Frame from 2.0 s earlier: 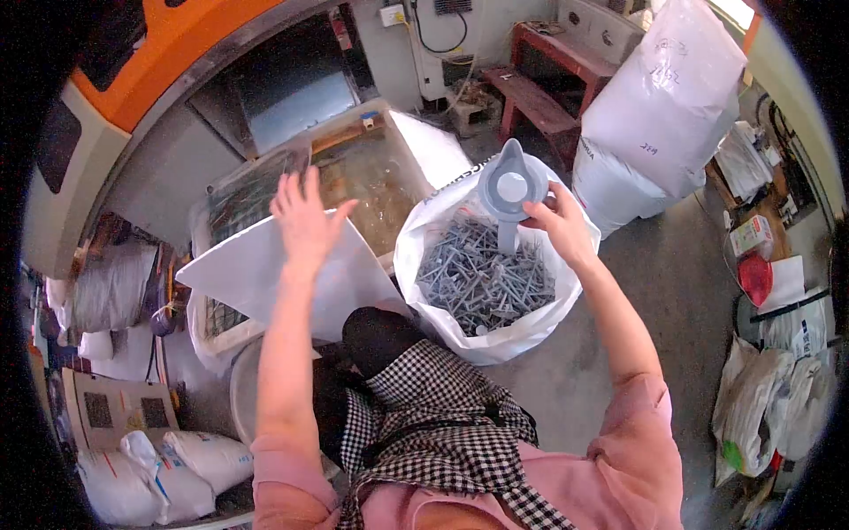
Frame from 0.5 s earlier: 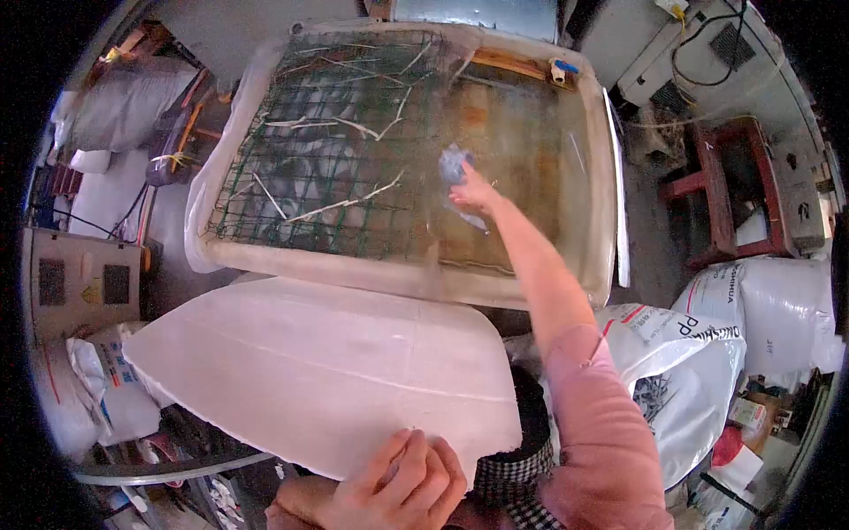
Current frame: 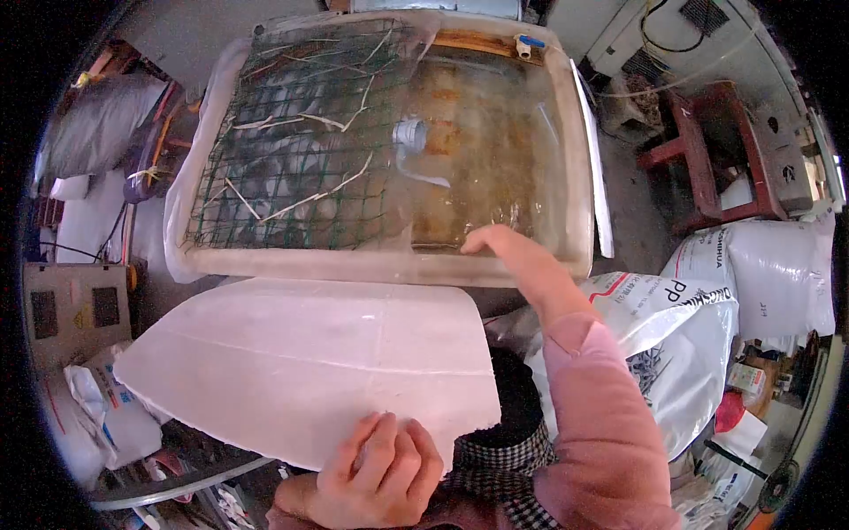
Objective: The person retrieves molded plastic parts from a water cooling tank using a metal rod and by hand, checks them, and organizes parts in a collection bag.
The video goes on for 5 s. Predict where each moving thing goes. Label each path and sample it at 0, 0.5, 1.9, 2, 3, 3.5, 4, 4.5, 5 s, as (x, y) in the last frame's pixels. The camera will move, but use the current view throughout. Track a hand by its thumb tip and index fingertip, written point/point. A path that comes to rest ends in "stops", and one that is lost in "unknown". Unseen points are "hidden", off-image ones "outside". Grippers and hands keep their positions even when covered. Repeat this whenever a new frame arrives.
white foam board: (325, 367) (343, 340) (328, 338) (320, 345) (284, 386) (278, 394) (277, 389) (275, 374) (275, 359)
gray-blue plastic jug top with handle: (411, 136) (411, 136) (411, 136) (411, 136) (411, 136) (411, 136) (410, 124) (409, 113) hidden
long metal rod: hidden hidden (467, 189) (485, 173) hidden hidden hidden (674, 144) (542, 156)
left hand: (413, 449)/(412, 437) (412, 435)/(412, 423) (423, 414)/(416, 400) (426, 409)/(421, 396) (443, 424)/(432, 419) (439, 432)/(429, 428) (438, 432)/(428, 426) (437, 425)/(432, 416) (437, 414)/(430, 406)
right hand: (463, 259)/(464, 253) (451, 261)/(453, 255) (464, 199)/(464, 193) (478, 181)/(479, 177) (670, 81)/(676, 84) (734, 99)/(742, 93) (747, 85)/(758, 80) (664, 107)/(670, 100) (572, 136)/(577, 132)

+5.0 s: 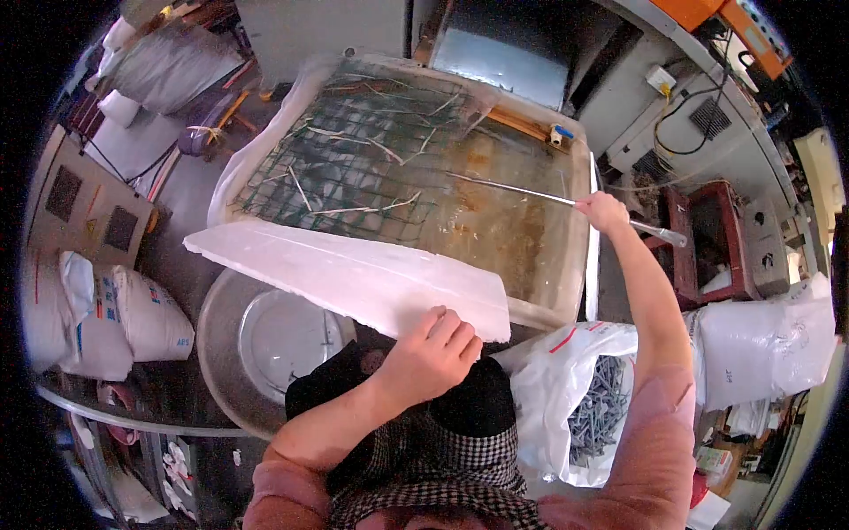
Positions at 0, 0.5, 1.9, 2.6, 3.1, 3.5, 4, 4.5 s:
white foam board: (356, 281) (356, 282) (360, 271) (352, 276) (358, 241) (427, 237) (432, 221) (448, 237)
long metal rod: (557, 200) (502, 197) (648, 191) (547, 197) (542, 297) stops
left hand: (464, 349)/(461, 341) (463, 344)/(459, 332) (476, 340)/(471, 333) (472, 348)/(466, 340) (508, 287)/(506, 276) (576, 266)/(595, 227) (414, 333)/(390, 301) (382, 355)/(368, 335)
right hand: (577, 206)/(582, 205) (513, 199)/(515, 197) (664, 181)/(665, 182) (620, 225)/(620, 222) (539, 237)/(533, 217) (662, 172)/(673, 151) (460, 283)/(463, 263) (701, 295)/(700, 278)

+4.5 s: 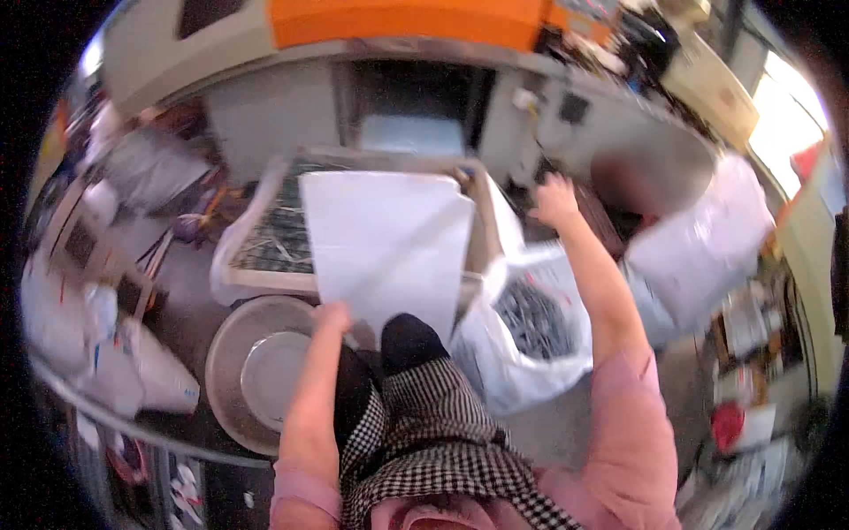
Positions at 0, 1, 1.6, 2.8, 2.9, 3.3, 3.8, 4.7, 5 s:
left hand: (353, 316)/(342, 308) (372, 322)/(360, 317) (369, 325)/(359, 316) (368, 333)/(357, 328) stops
right hand: (535, 189)/(532, 183) (510, 327)/(523, 306) (497, 339)/(510, 311) (494, 334)/(509, 308) stops

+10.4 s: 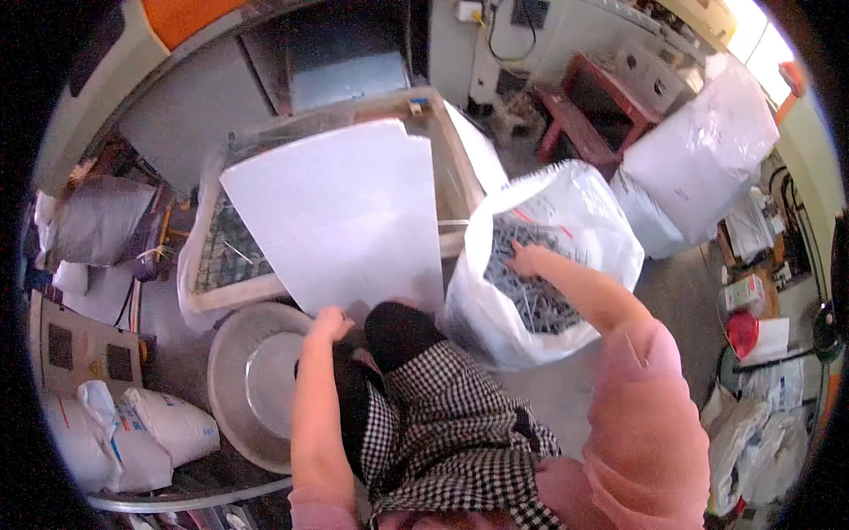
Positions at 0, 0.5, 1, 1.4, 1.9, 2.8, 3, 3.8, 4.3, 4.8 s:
white foam board: (345, 216) (340, 213) (337, 213) (335, 225) (321, 243) (297, 216) (298, 222) (326, 210) stops
gray-blue plastic jug top with handle: hidden hidden hidden (355, 144) (355, 144) (367, 171) (363, 163) (365, 96) (386, 70) (421, 83)
thin gray plastic sprue: hidden hidden hidden hidden (347, 151) (369, 193) (365, 185) hidden hidden hidden
left hand: (352, 326)/(343, 324) (376, 252)/(368, 242) (365, 210)/(357, 185) (366, 200)/(346, 159) (353, 239)/(332, 225) (307, 231)/(307, 219) (311, 232)/(307, 218) (344, 139)/(349, 117) (383, 119)/(382, 92) (415, 118)/(410, 106)
right hand: (506, 262)/(513, 244) (457, 175)/(468, 155) (430, 171)/(436, 170) (452, 187)/(448, 179) (457, 195)/(444, 190) (384, 189)/(381, 168) (385, 180)/(382, 159) (371, 111)/(379, 110) (386, 97)/(387, 101) (421, 122)/(437, 120)

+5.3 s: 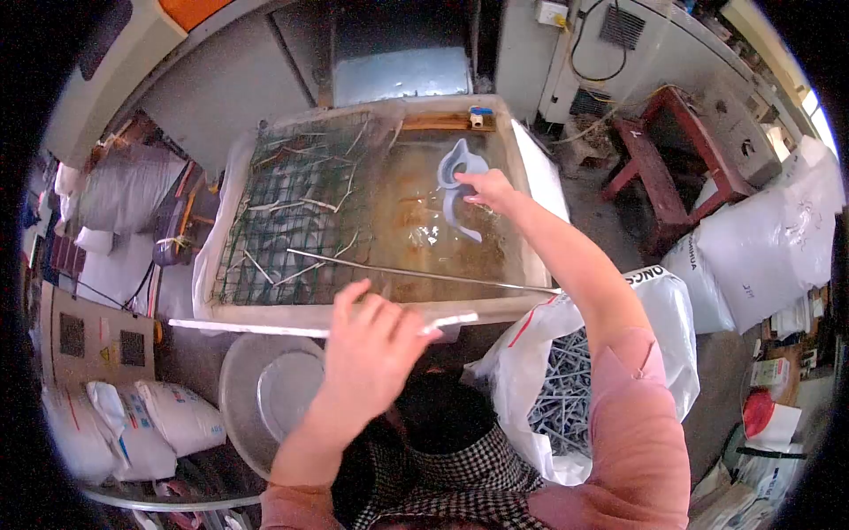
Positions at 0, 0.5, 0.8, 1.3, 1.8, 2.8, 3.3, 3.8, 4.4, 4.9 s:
white foam board: (325, 327) (312, 352) (304, 341) (307, 347) (308, 345) (308, 345) (306, 340) (307, 329) stops
long metal rod: (438, 276) (389, 268) (385, 231) (529, 254) (512, 249) (501, 266) (446, 253) (387, 240) (379, 231) (388, 219)
gray-blue plastic jug top with handle: (460, 172) (363, 217) (363, 217) (339, 253) (342, 228) (324, 248) (337, 237) hidden hidden hidden
left hand: (433, 340)/(419, 314) (423, 373)/(425, 359) (415, 370)/(415, 359) (422, 383)/(421, 367) (421, 380)/(421, 364) (419, 384)/(419, 368) (412, 382)/(416, 368) stops
right hand: (454, 178)/(465, 181) (505, 282)/(509, 282) (516, 220)/(516, 212) (648, 257)/(645, 246) (616, 255)/(617, 246) (611, 267)/(611, 255) (559, 244)/(562, 240) (474, 233)/(480, 232) (467, 222)/(471, 219) (492, 211)/(496, 207)

